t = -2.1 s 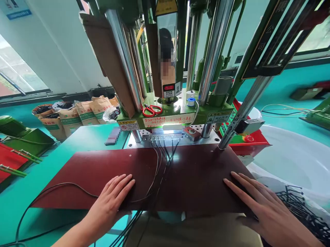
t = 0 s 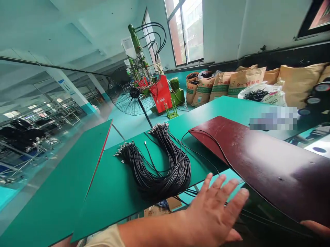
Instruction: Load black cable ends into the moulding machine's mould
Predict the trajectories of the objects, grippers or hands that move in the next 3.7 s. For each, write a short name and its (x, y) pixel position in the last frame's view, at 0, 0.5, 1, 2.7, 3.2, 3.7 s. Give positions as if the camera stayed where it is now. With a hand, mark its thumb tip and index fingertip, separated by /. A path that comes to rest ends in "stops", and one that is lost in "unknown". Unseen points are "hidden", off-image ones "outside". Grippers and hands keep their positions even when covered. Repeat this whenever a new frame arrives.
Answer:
small bunch of black cables: (253, 215) (253, 215) (253, 215) (253, 222) (272, 230) (279, 230)
single black cable: (190, 132) (190, 132) (190, 132) (202, 121) (216, 198) (211, 192)
left hand: (252, 244)/(249, 194) (234, 241)/(236, 193) (189, 148)/(192, 145) (206, 130)/(202, 131) (264, 244)/(278, 216) (265, 228)/(253, 227)

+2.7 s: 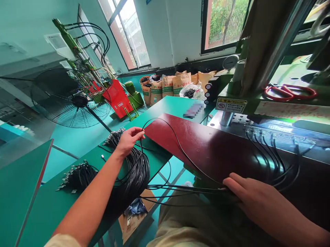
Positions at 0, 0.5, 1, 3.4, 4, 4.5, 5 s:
small bunch of black cables: (199, 191) (207, 190) (210, 188) (279, 168) (251, 77) (169, 119) (164, 178)
single black cable: (147, 123) (168, 187) (161, 184) (156, 92) (138, 21) (65, 48) (136, 147)
left hand: (146, 132)/(145, 133) (194, 207)/(197, 182) (188, 196)/(182, 199) (267, 199)/(260, 201) unknown
right hand: (243, 191)/(232, 193) (239, 190)/(231, 193) (243, 185)/(232, 183) outside outside (239, 141)/(237, 142) (194, 173)/(195, 177)

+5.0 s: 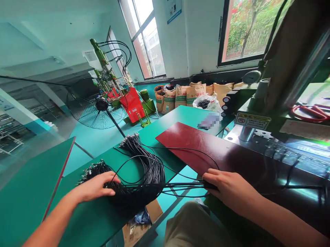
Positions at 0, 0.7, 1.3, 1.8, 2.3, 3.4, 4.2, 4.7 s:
small bunch of black cables: (178, 186) (225, 188) (227, 188) (234, 189) (235, 190) (238, 193) (229, 203) (253, 218)
single black cable: (150, 152) (187, 143) stops
left hand: (115, 190)/(118, 184) (216, 191)/(222, 165) (325, 176)/(315, 174) (312, 178)/(301, 173) (313, 164)/(306, 166) outside/(315, 167) (286, 175)/(285, 157) (306, 186)/(289, 169)
right hand: (210, 185)/(211, 190) outside outside outside outside outside outside outside

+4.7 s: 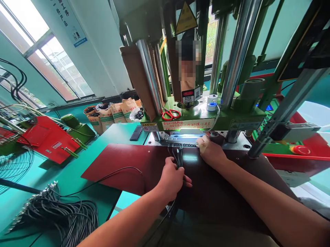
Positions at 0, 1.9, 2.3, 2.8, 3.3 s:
small bunch of black cables: (166, 216) (89, 213) hidden hidden hidden
single black cable: (88, 187) (88, 187) (88, 187) outside outside
right hand: (200, 143)/(199, 145) (76, 202)/(82, 198) (78, 205)/(87, 195) (113, 187)/(116, 183) (89, 210)/(91, 215)

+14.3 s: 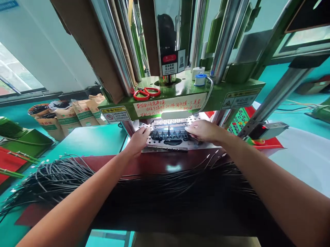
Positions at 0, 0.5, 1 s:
black plastic moulding runner: (170, 137) (167, 149) (161, 149)
right hand: (186, 129)/(194, 136) (188, 139)/(191, 146) (166, 156)/(169, 153)

